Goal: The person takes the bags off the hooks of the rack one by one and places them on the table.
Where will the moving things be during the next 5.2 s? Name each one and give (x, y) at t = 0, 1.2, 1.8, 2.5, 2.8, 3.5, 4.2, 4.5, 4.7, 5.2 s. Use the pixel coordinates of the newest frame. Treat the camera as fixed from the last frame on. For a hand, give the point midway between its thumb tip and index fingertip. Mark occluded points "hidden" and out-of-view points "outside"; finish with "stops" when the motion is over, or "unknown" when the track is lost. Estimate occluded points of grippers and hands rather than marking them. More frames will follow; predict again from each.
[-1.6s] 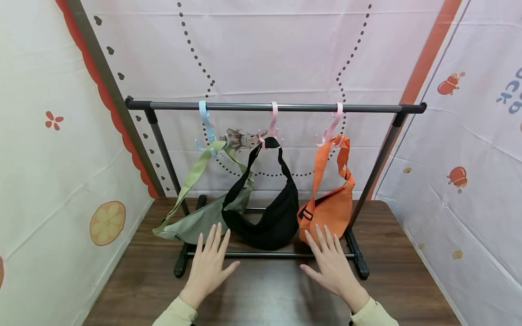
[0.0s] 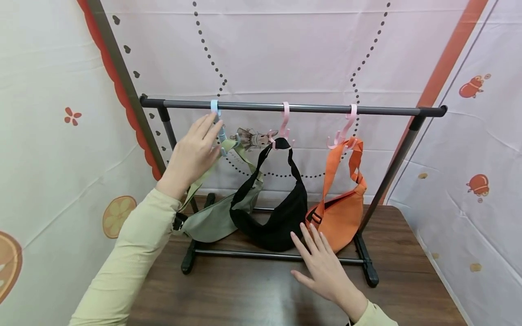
light green sling bag: (214, 222) (214, 222) (214, 222) (214, 222) (214, 222) (207, 217) (212, 213) (232, 204) (232, 204) (211, 218)
left hand: (216, 132) (214, 105) stops
right hand: (287, 252) (260, 253) (248, 217) (241, 159) (240, 148) (235, 147) (235, 131) (232, 126) (228, 127) (221, 130)

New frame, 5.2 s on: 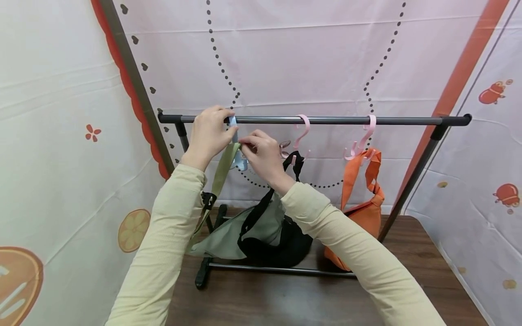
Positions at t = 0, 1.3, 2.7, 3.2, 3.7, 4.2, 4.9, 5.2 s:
light green sling bag: (235, 234) (231, 238) (220, 241) (202, 244) (186, 257) (172, 276) (193, 289) (195, 282)
left hand: (232, 119) (191, 251) (198, 264) (166, 268) (134, 277) (113, 287) (134, 291) unknown
right hand: (238, 142) (238, 139) (214, 143) (211, 145) (213, 148) (225, 162) (252, 216) (257, 228)

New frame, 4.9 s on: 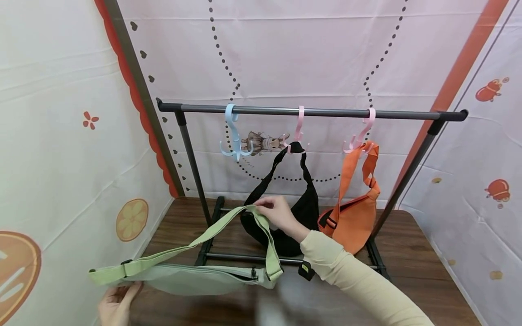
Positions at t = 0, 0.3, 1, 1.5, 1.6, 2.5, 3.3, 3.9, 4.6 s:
light green sling bag: (191, 278) (196, 270) (212, 251) (225, 249) (225, 251) (216, 266) (192, 276) stops
right hand: (251, 207) (256, 220) (270, 240) (270, 251) (269, 253) (258, 266) (232, 271) (224, 268) (222, 273)

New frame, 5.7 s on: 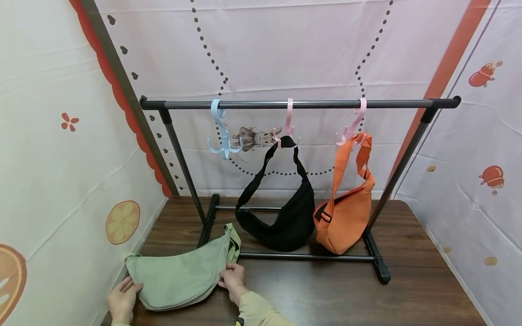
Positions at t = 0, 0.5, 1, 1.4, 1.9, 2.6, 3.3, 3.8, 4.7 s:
light green sling bag: (181, 278) (183, 278) (211, 279) stops
left hand: (130, 283) (130, 282) (128, 262) (164, 234) (209, 214) (247, 195) (266, 170) (276, 139) (291, 105)
right hand: (217, 272) (224, 270) (240, 254) (250, 249) (265, 245) (272, 247) unknown

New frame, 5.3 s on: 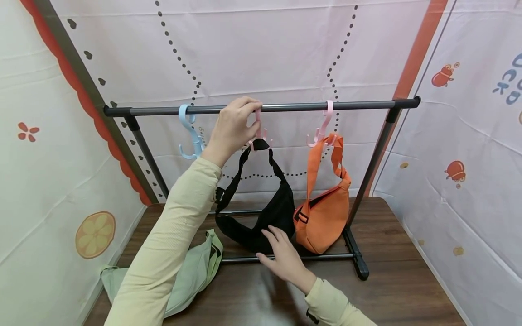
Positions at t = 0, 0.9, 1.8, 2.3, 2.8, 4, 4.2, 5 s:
black sling bag: (266, 225) (266, 225) (263, 232) (264, 231) (272, 219) (267, 227) (264, 229) (252, 239)
left hand: (256, 112) (256, 111) (257, 112) (257, 114) (259, 114) (247, 114) (236, 148) (225, 266)
right hand: (256, 243) (271, 158) (272, 146) (274, 130) (270, 126) (264, 124) (266, 117) (261, 113)

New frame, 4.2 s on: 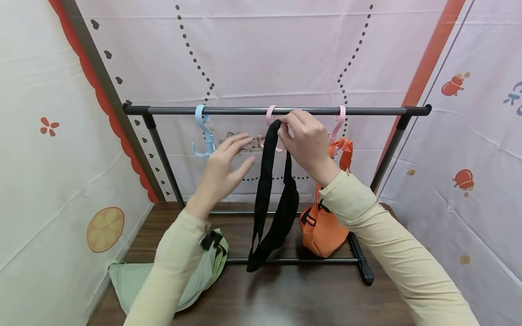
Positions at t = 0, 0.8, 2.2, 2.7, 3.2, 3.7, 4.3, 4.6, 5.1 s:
black sling bag: (280, 226) (271, 234) (255, 247) (247, 254) (234, 264) (226, 262) (228, 250) (230, 254) (234, 257)
left hand: (250, 149) (233, 264) (204, 262) (193, 263) (176, 265) (168, 263) (173, 253) (173, 254) (177, 258)
right hand: (281, 120) (277, 115) (294, 133) (302, 145) (289, 179) (282, 209) (287, 231) (291, 241) (287, 255)

